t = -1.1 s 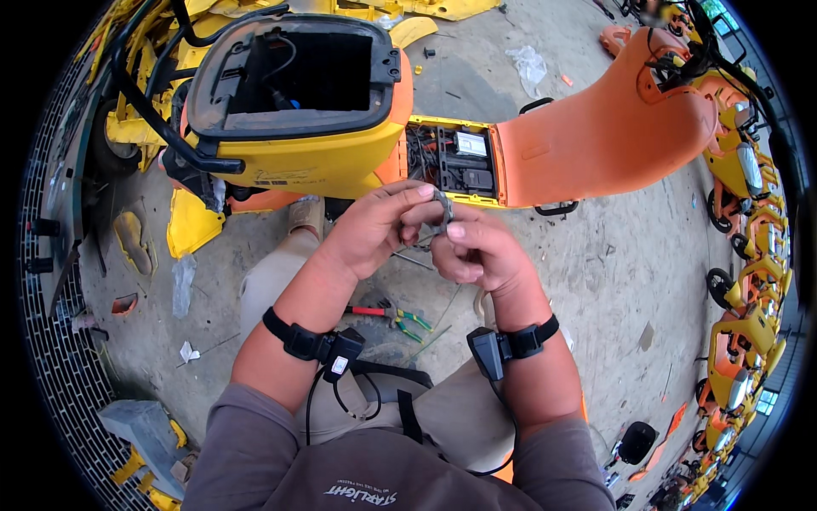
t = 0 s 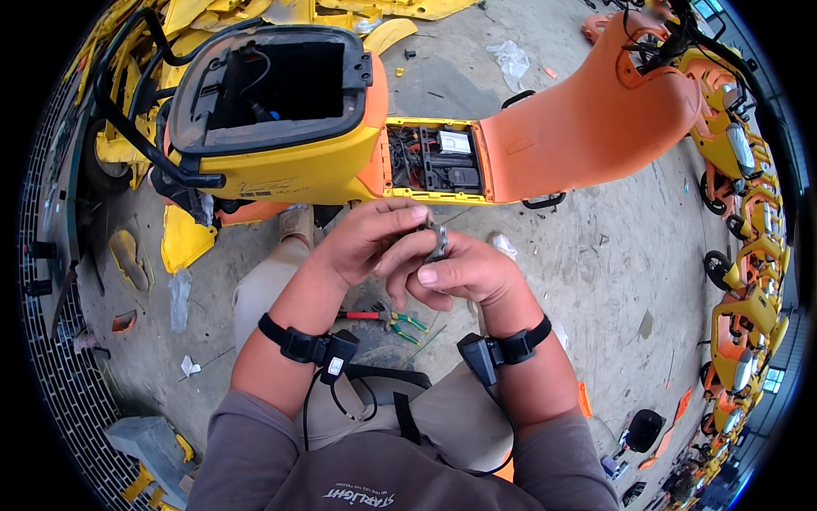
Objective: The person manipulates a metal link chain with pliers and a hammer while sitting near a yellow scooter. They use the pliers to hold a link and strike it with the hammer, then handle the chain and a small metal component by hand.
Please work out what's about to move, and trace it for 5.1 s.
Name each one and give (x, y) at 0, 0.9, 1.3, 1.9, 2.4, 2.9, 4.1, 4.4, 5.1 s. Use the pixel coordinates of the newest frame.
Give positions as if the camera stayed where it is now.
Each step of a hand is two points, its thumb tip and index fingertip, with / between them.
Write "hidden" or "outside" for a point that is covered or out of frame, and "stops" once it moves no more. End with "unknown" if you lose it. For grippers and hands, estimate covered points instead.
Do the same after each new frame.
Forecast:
dark link chain with grey metal piece: (437, 238) (437, 240) (435, 238) (428, 241) (428, 246) (424, 231) (422, 222) stops
left hand: (413, 207)/(429, 226) (424, 226)/(438, 236) (418, 224)/(432, 225) (417, 241)/(431, 232) (414, 234)/(427, 229) (402, 218)/(419, 213) (407, 214)/(426, 210) stops
right hand: (424, 276)/(381, 267) (427, 266)/(413, 300) (432, 268)/(418, 296) (420, 264)/(411, 305) (436, 228)/(404, 298) (438, 212)/(406, 281) (440, 233)/(380, 259) (429, 232)/(385, 281) (416, 237)/(405, 270)

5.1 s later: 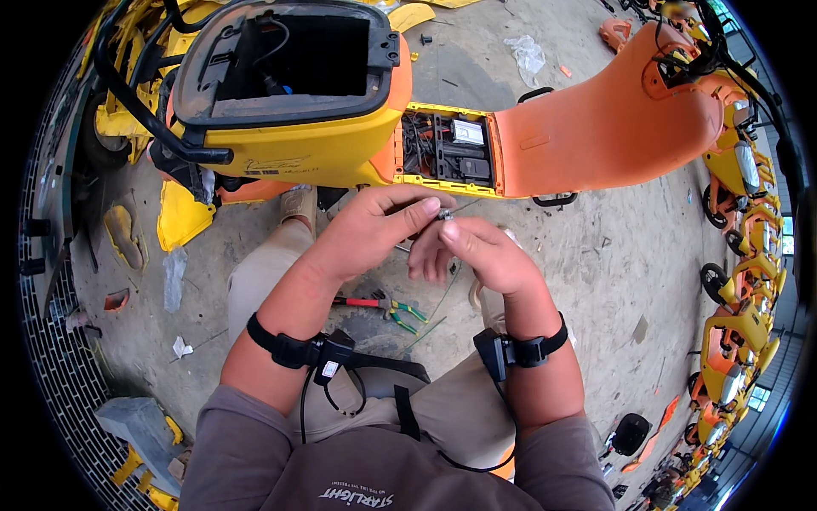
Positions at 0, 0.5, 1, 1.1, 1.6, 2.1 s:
dark link chain with grey metal piece: (442, 213) (429, 222) (414, 219) (413, 217) (412, 232) (405, 239)
left hand: (435, 206)/(451, 206) (426, 234)/(434, 214) (415, 228)/(422, 207) (415, 232)/(423, 207) (410, 254)/(424, 221) (398, 253)/(413, 228)
right hand: (442, 230)/(423, 264) (424, 250)/(435, 237) (419, 242)/(423, 226) (422, 241)/(423, 227) (419, 263)/(417, 259) (420, 272)/(408, 261)

